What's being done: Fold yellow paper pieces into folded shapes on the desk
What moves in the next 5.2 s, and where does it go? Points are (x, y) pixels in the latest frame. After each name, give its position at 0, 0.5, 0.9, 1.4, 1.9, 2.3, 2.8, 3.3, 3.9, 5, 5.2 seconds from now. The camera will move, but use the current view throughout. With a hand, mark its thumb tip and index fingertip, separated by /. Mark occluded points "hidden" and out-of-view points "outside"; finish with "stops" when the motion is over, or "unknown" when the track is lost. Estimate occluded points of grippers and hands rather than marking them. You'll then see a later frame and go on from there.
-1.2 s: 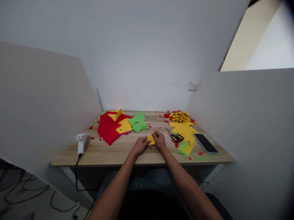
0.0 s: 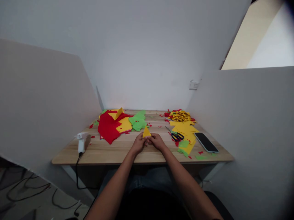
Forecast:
folded yellow paper: (147, 133) (147, 133) (147, 133) (148, 136) (150, 142) (150, 141) (150, 141) (150, 142) (150, 142) (149, 137) (149, 136)
left hand: (149, 137)/(149, 137) (148, 136)/(148, 135) (148, 136)/(148, 137) (148, 136)/(149, 139) (151, 139)/(149, 144) (150, 138)/(149, 143) (150, 138)/(148, 143) (150, 139)/(149, 143) (151, 139)/(148, 144) (150, 138)/(148, 139) (149, 137)/(148, 138)
right hand: (148, 136)/(149, 142) (148, 135)/(150, 141) (148, 135)/(149, 140) (148, 136)/(151, 140) (152, 133)/(155, 140) (151, 134)/(154, 139) (152, 133)/(154, 139) (150, 134)/(154, 140) (151, 133)/(154, 140) (152, 132)/(154, 139) (153, 132)/(153, 139)

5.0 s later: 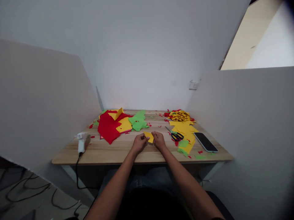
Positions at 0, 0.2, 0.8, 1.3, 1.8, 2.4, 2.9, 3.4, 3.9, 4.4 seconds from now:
folded yellow paper: (149, 137) (149, 136) (146, 134) (145, 132) (143, 133) (146, 137) (148, 137) (146, 139) (146, 139) (142, 135)
left hand: (150, 138)/(148, 139) (149, 137)/(148, 137) (147, 135)/(146, 134) (143, 136)/(141, 129) (145, 135)/(142, 132) (151, 143)/(151, 133) (146, 135)/(145, 135) (145, 134)/(145, 136) (144, 133)/(143, 136) (139, 132)/(138, 133)
right hand: (152, 132)/(154, 139) (153, 132)/(153, 139) (149, 134)/(151, 140) (150, 134)/(151, 139) (146, 139)/(147, 134) (149, 135)/(148, 135) (148, 137)/(147, 135) (148, 137)/(147, 136) (148, 139)/(145, 137) (155, 136)/(149, 131)

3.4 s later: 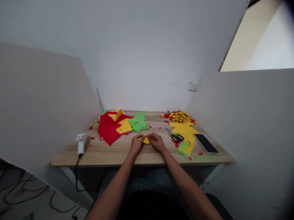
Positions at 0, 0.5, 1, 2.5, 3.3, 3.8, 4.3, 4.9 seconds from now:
left hand: (146, 135)/(146, 137) (144, 135)/(143, 138) (139, 133)/(139, 134) (147, 139)/(147, 140) (144, 136)/(143, 137) (144, 136)/(142, 137) (147, 138)/(146, 140) (142, 135)/(141, 136)
right hand: (149, 138)/(147, 137) (148, 140)/(145, 138) (155, 137)/(150, 133) (148, 138)/(148, 140) (150, 136)/(150, 138) (149, 138)/(149, 140) (148, 139)/(148, 141) (150, 136)/(150, 138)

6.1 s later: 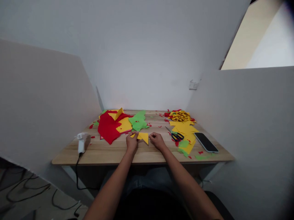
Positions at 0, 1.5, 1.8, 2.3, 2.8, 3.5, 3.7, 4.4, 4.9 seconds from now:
folded yellow paper: (142, 137) (144, 139) (142, 137) (144, 139) (146, 138) (147, 139) (148, 141) (143, 136) (145, 137)
left hand: (139, 131)/(139, 133) (142, 133)/(141, 135) (138, 131)/(138, 133) (141, 133)/(140, 135) (144, 135)/(143, 136) (144, 135)/(144, 137) (145, 135)/(144, 137) (139, 132)/(139, 133) (142, 134)/(142, 134)

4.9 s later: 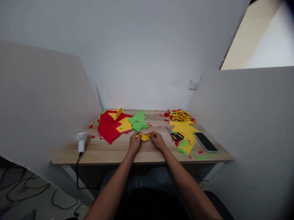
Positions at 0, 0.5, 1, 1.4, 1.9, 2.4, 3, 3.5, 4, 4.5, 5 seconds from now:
folded yellow paper: (145, 137) (148, 136) (148, 135) (149, 134) (146, 137) (145, 136) (145, 137) (144, 137) (141, 136) (141, 135) (136, 128)
dark-handled scissors: (174, 134) (174, 134) (174, 134) (174, 134) (174, 134) (174, 134) (174, 134) (174, 134) (173, 134) (174, 125) (155, 151)
left hand: (142, 134)/(142, 134) (145, 137)/(145, 135) (144, 134)/(144, 138) (148, 139)/(147, 135) (142, 132)/(140, 132) (141, 133)/(140, 131) (140, 132)/(140, 131) (141, 133)/(139, 131) (141, 134)/(139, 133) (143, 136)/(141, 135) (139, 130)/(137, 135)
right hand: (149, 135)/(148, 135) (151, 134)/(152, 131) (149, 135)/(148, 136) (151, 133)/(151, 133) (148, 138)/(149, 138) (151, 142)/(146, 135) (150, 141)/(146, 137) (149, 139)/(148, 132) (176, 136)/(176, 133) (173, 126)/(172, 126) (151, 151)/(154, 145)

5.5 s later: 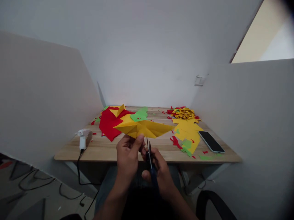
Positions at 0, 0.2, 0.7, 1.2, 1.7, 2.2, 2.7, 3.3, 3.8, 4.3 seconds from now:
folded yellow paper: (143, 128) (146, 133) (147, 136) (148, 137) (148, 138) (147, 139) (148, 139) (148, 139) (138, 133) (141, 131)
dark-handled scissors: (151, 163) (155, 163) (160, 167) (159, 169) (157, 171) (155, 171) (155, 171) (155, 169) (148, 168) (169, 132)
left hand: (143, 136)/(141, 142) (146, 141)/(146, 149) (148, 146)/(150, 157) (148, 148)/(147, 161) (148, 149)/(146, 163) (147, 148)/(145, 162) (148, 150)/(145, 162) (149, 150)/(146, 162) (141, 141)/(140, 149) (141, 138)/(141, 144)
right hand: (142, 175)/(144, 154) (145, 174)/(146, 152) (154, 183)/(148, 163) (151, 188)/(146, 162) (147, 190)/(145, 169) (143, 190)/(143, 173) (142, 186)/(144, 175) (141, 182)/(144, 174) (139, 185)/(141, 170) (170, 131)/(171, 126)

